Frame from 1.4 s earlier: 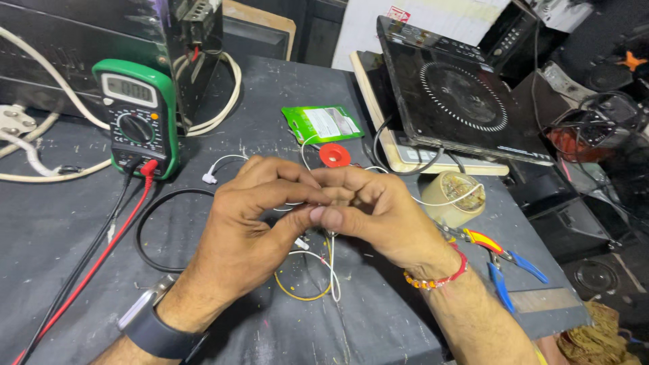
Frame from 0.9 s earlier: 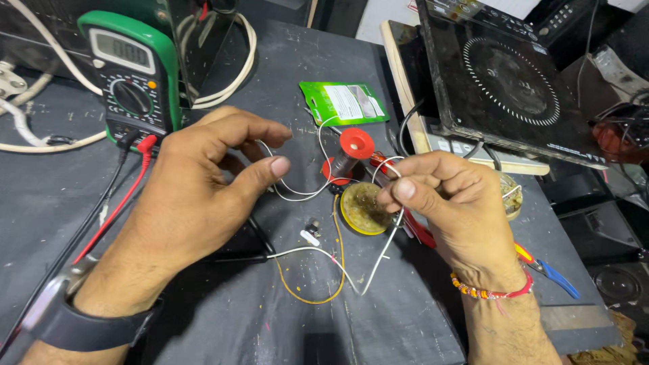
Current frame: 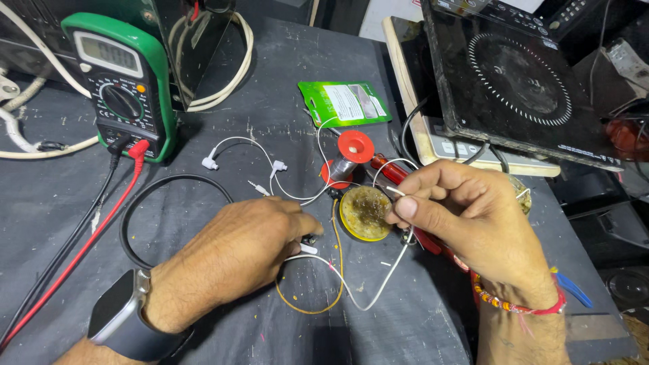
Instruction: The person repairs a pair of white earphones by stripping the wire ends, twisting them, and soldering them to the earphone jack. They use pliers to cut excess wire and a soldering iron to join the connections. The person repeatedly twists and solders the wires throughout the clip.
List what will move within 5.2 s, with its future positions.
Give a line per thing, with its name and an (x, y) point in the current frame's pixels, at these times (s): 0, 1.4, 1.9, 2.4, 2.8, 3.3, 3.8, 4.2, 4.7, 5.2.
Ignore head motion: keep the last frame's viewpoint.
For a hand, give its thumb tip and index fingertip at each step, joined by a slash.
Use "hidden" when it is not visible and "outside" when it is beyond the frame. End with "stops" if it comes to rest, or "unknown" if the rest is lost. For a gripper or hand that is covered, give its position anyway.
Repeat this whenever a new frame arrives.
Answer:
white earphone cable with cut end: (380, 290) (367, 320) (370, 312) (370, 305) (373, 298) (374, 296) (374, 296) (373, 295) (375, 288) (364, 290)
small black earbud piece: (308, 238) (306, 238) (314, 236) (314, 227) (311, 222) (311, 219) (312, 216) (313, 213) (313, 204) (311, 201)
left hand: (287, 250)/(314, 229) (302, 246)/(302, 231) (306, 234)/(304, 225) (319, 239)/(325, 220) (320, 234)/(318, 218) (318, 228)/(315, 210) (315, 228)/(310, 210) (314, 219)/(311, 208) (309, 212)/(311, 194) (307, 206)/(314, 192)
right hand: (403, 200)/(399, 194) (322, 245)/(337, 241) (333, 231)/(346, 226) (339, 220)/(351, 214) (341, 214)/(353, 207) (340, 212)/(353, 200) (343, 207)/(366, 189) (345, 204)/(354, 196) (362, 200)/(351, 192) (343, 209)/(336, 199)

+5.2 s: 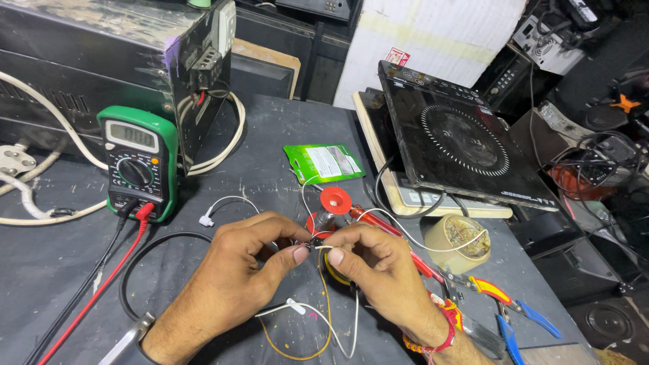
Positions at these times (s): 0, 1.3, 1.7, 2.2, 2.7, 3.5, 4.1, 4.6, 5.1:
white earphone cable with cut end: (356, 326) (347, 322) (344, 326) (343, 325) (341, 329) stops
small black earbud piece: (307, 246) (312, 248) (312, 255) (318, 258) stops
left hand: (304, 252)/(308, 240) (315, 261)/(315, 236) (320, 271)/(319, 244) (320, 274)/(318, 228) (318, 271)/(316, 214) (315, 267)/(322, 240) (317, 266)/(319, 247) (322, 268)/(324, 250) (318, 265)/(325, 247)
right hand: (334, 254)/(327, 246) (343, 241)/(338, 235) (340, 253)/(336, 246) (336, 255)/(333, 248) (335, 253)/(332, 245) stops

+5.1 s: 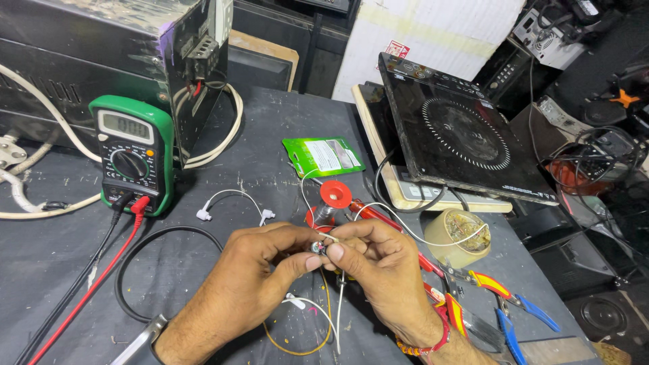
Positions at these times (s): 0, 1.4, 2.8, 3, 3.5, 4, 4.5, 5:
white earphone cable with cut end: (338, 322) (354, 322) (366, 326) (363, 326) (362, 323) (364, 329) (367, 325) (370, 324)
right hand: (336, 248)/(332, 235) (337, 244)/(333, 234) (335, 245)/(320, 242) (333, 247)/(324, 245) (337, 251)/(338, 240) (339, 256)/(337, 245) stops

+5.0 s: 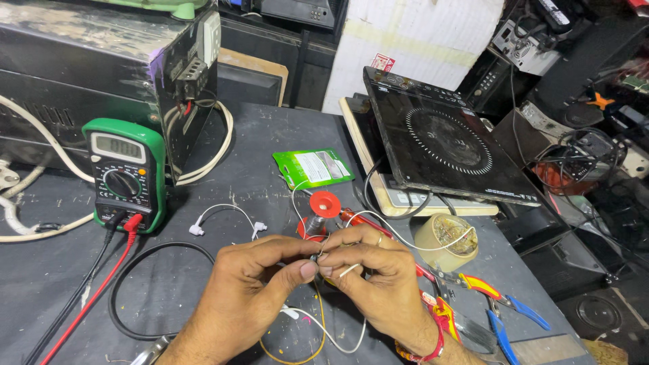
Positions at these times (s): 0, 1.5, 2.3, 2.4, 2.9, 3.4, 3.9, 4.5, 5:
white earphone cable with cut end: (363, 335) (344, 329) (340, 326) (341, 326) (348, 329) (358, 327) (364, 332) stops
small black earbud piece: (314, 260) (305, 244) (305, 245) (306, 245) (308, 247) (308, 249) (311, 252) stops
left hand: (312, 269)/(319, 250) (294, 251)/(305, 235) (295, 250)/(305, 235) (294, 250)/(305, 235) (297, 252)/(308, 239) (302, 257)/(311, 241) (305, 261)/(314, 244) stops
right hand: (330, 269)/(324, 261) (334, 261)/(327, 249) (326, 264)/(323, 254) (326, 265)/(323, 254) (333, 261)/(328, 253) (351, 252)/(339, 248) (346, 250)/(336, 255) stops

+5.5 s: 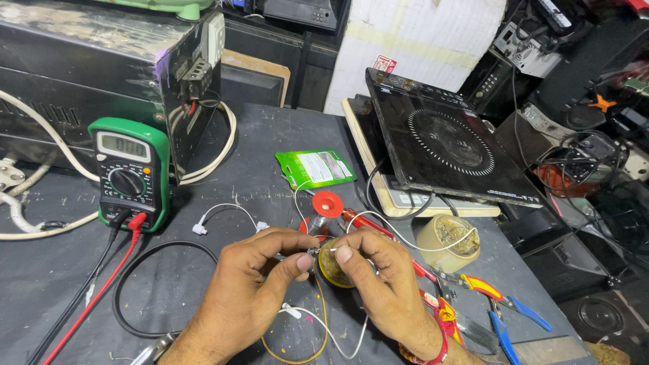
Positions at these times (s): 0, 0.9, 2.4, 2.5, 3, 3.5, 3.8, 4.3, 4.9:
white earphone cable with cut end: (363, 333) (364, 331) (364, 332) (364, 331) (365, 330) (346, 330) (342, 330) stops
right hand: (344, 251)/(334, 257) (349, 250)/(342, 257) (349, 251)/(342, 261) (349, 251)/(342, 260) (351, 247)/(342, 253) (344, 248)/(331, 236) (330, 256)/(325, 241) (329, 254)/(327, 252) (328, 258)/(326, 253)

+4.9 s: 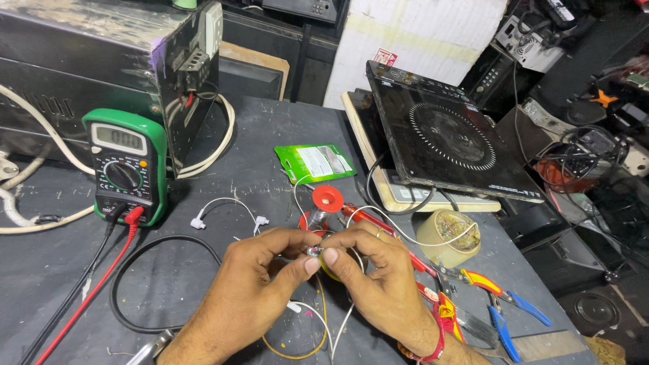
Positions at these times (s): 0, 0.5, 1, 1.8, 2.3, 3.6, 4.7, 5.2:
white earphone cable with cut end: (342, 327) (352, 328) (353, 332) (329, 316) (335, 282) (333, 328) (321, 344) (323, 342)
small black earbud piece: (314, 250) (273, 239) hidden hidden hidden hidden hidden hidden
wire stripper with red and yellow handles: (458, 288) (458, 288) (458, 288) (458, 288) (458, 288) (458, 288) (367, 323) (366, 323)
left hand: (313, 263)/(317, 243) (273, 251)/(276, 236) (301, 274)/(308, 241) (262, 250)/(257, 244) (299, 276)/(271, 231) (322, 276)/(324, 265) (332, 284)/(334, 275) (333, 288)/(335, 277)
right hand: (329, 253)/(326, 248) (336, 247)/(334, 216) (321, 261)/(315, 255) (328, 261)/(324, 266) (333, 246)/(324, 248) (435, 331)/(477, 256) (349, 352)/(363, 288) (350, 351)/(361, 291)

